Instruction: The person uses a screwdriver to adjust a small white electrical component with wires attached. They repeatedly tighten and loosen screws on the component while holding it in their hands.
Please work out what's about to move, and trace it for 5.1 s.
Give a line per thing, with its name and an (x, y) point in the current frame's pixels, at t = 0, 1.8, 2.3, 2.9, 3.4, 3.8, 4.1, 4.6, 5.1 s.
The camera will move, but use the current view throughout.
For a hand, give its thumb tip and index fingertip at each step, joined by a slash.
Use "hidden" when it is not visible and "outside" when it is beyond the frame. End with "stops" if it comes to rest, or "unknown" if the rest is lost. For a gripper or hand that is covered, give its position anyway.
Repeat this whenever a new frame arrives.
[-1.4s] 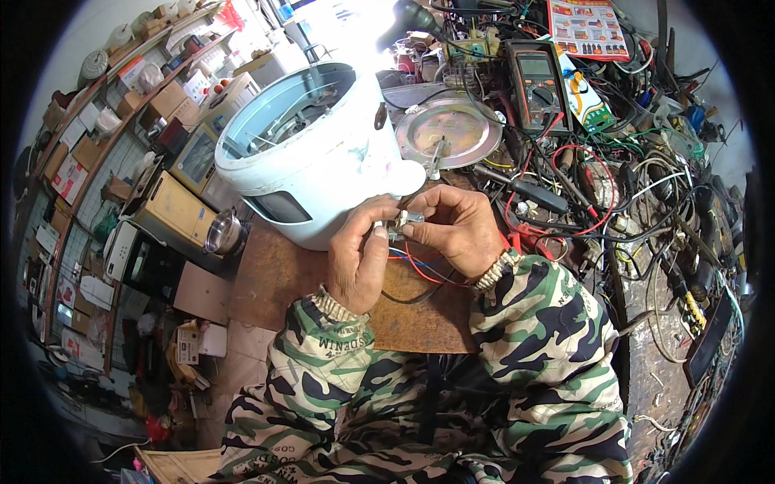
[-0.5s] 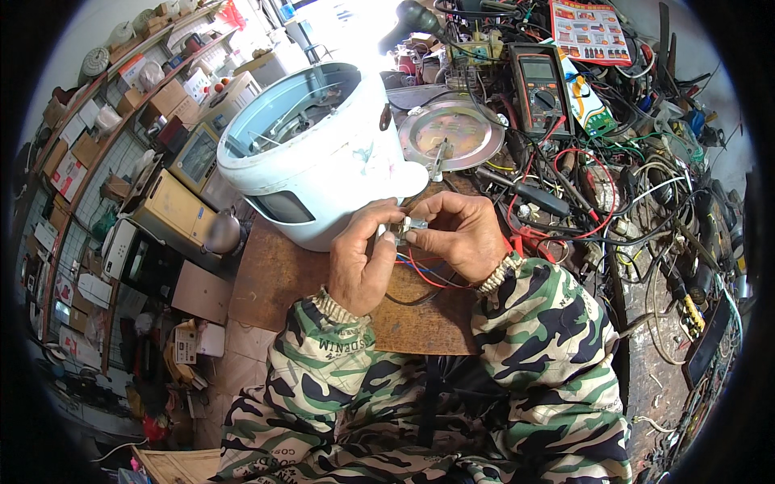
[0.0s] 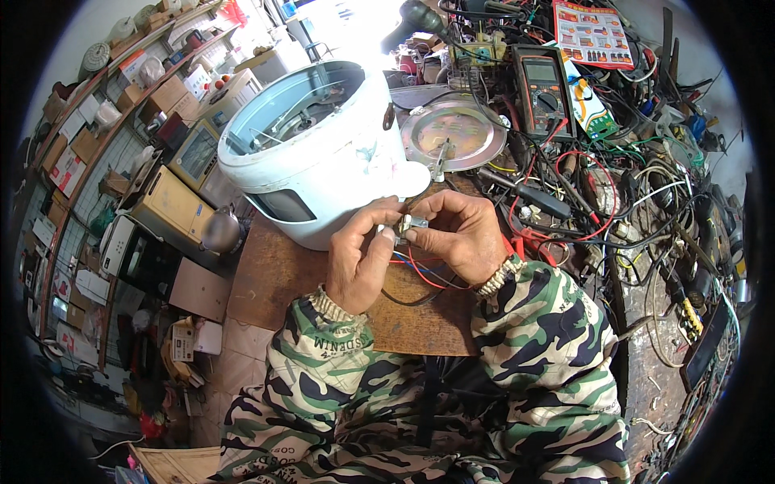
white control panel with wired switch assembly: (398, 231) (395, 240) (389, 262) (391, 281) (406, 281) (411, 231) (411, 237) (432, 224) (447, 238)
left hand: (388, 235)/(396, 219) (394, 241)/(397, 225) (390, 254)/(390, 237) (387, 272)/(386, 257) (390, 264)/(396, 241) (400, 224)/(393, 198) (406, 233)/(408, 206) (424, 217)/(428, 192) (423, 224)/(428, 200)
right hand: (409, 232)/(412, 218) (410, 242)/(409, 226) (409, 255)/(407, 236) (407, 276)/(395, 252) (408, 260)/(407, 221) (415, 238)/(426, 212) (424, 242)/(428, 225) (434, 251)/(444, 201) (455, 258)/(449, 219)

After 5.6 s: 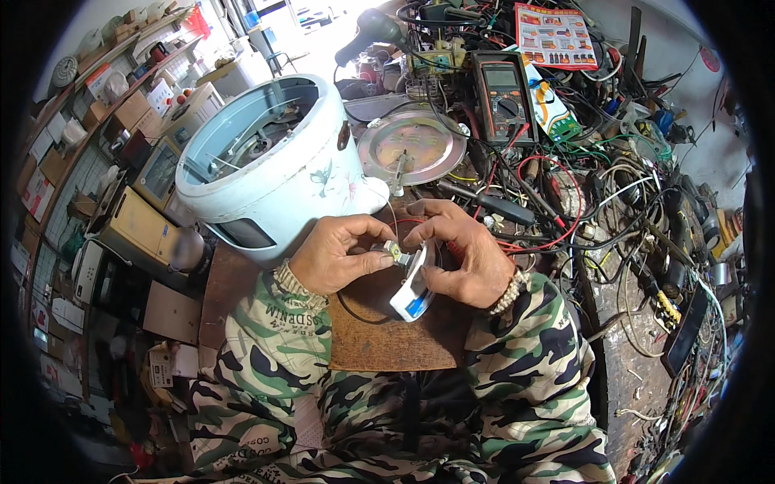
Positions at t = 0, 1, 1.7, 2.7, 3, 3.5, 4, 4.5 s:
white control panel with wired switch assembly: (411, 271) (421, 264) stops
left hand: (389, 262)/(393, 241) (393, 262)/(395, 239) (406, 256)/(404, 235) stops
right hand: (425, 278)/(417, 239) (419, 309)/(432, 220) (429, 305)/(422, 237) (433, 297)/(427, 232) (434, 302)/(419, 230) stops

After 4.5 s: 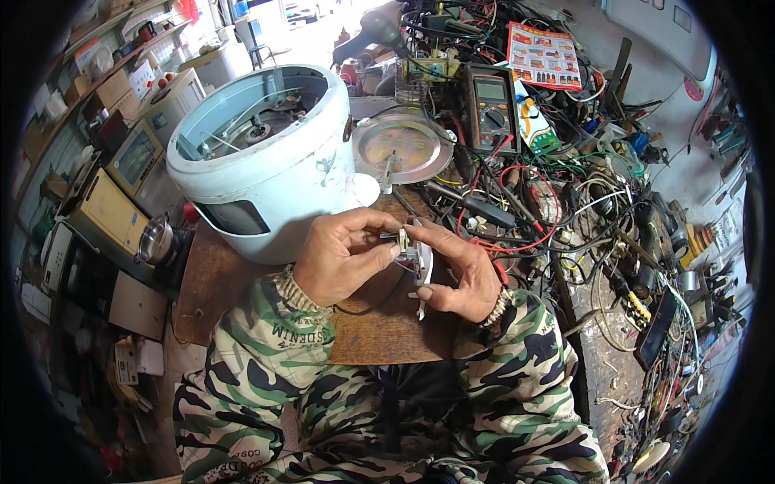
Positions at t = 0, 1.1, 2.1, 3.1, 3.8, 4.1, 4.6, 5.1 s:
white control panel with wired switch assembly: (418, 259) (413, 257) (403, 259) (398, 253) stops
screwdriver with red and black handle: hidden hidden (433, 235) (469, 215) stops
left hand: (394, 252)/(398, 228) (395, 257)/(393, 234) (385, 255)/(382, 232) (373, 242)/(368, 222) unknown
right hand: (421, 297)/(409, 230) (414, 304)/(423, 206) (462, 222)/(468, 214) (503, 198)/(499, 192) (500, 199)/(498, 194) (499, 200)/(497, 195) (498, 197)/(495, 198) (493, 195)/(492, 200)

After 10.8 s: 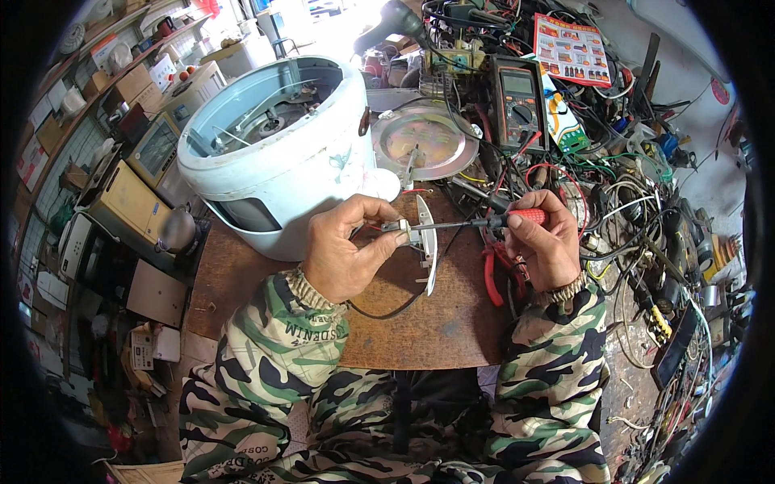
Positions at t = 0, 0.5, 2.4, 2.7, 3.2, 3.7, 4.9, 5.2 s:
white control panel with wired switch assembly: (421, 242) (423, 242) (441, 249) (436, 245) (437, 243) (438, 245) (434, 231) (438, 238)
screwdriver with red and black handle: (482, 223) (486, 227) (504, 225) (496, 223) (498, 223) (498, 223) (519, 221) (519, 221)
left hand: (398, 235)/(392, 215) (396, 237)/(391, 214) (418, 246)/(418, 213) (410, 243)/(414, 222) (412, 243)/(414, 217) (411, 238)/(417, 217) (409, 221)/(412, 218) (407, 225)/(409, 221)
right hand: (513, 211)/(519, 208) (519, 210)/(519, 216) (529, 202)/(531, 211) (527, 200)/(528, 209) (526, 198)/(527, 209) (525, 197)/(528, 210) (429, 244)/(430, 207) (429, 230)/(427, 215)

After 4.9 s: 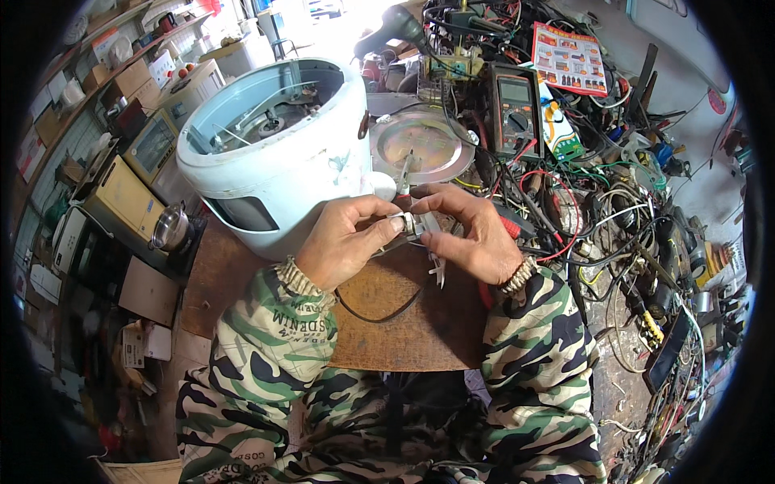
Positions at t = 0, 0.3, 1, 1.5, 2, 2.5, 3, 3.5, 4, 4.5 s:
left hand: (399, 224)/(402, 221) (396, 228)/(399, 224) (408, 242)/(407, 229) (394, 238)/(393, 229) (407, 241)/(406, 217) (404, 237)/(404, 217) (404, 233)/(403, 217) stops
right hand: (418, 247)/(419, 211) (418, 233)/(417, 218) (430, 224)/(426, 211) (422, 230)/(415, 215) (419, 233)/(411, 221) (422, 234)/(413, 218) (415, 231)/(409, 219) (415, 232)/(411, 224) (418, 225)/(412, 217) (414, 225)/(409, 218)

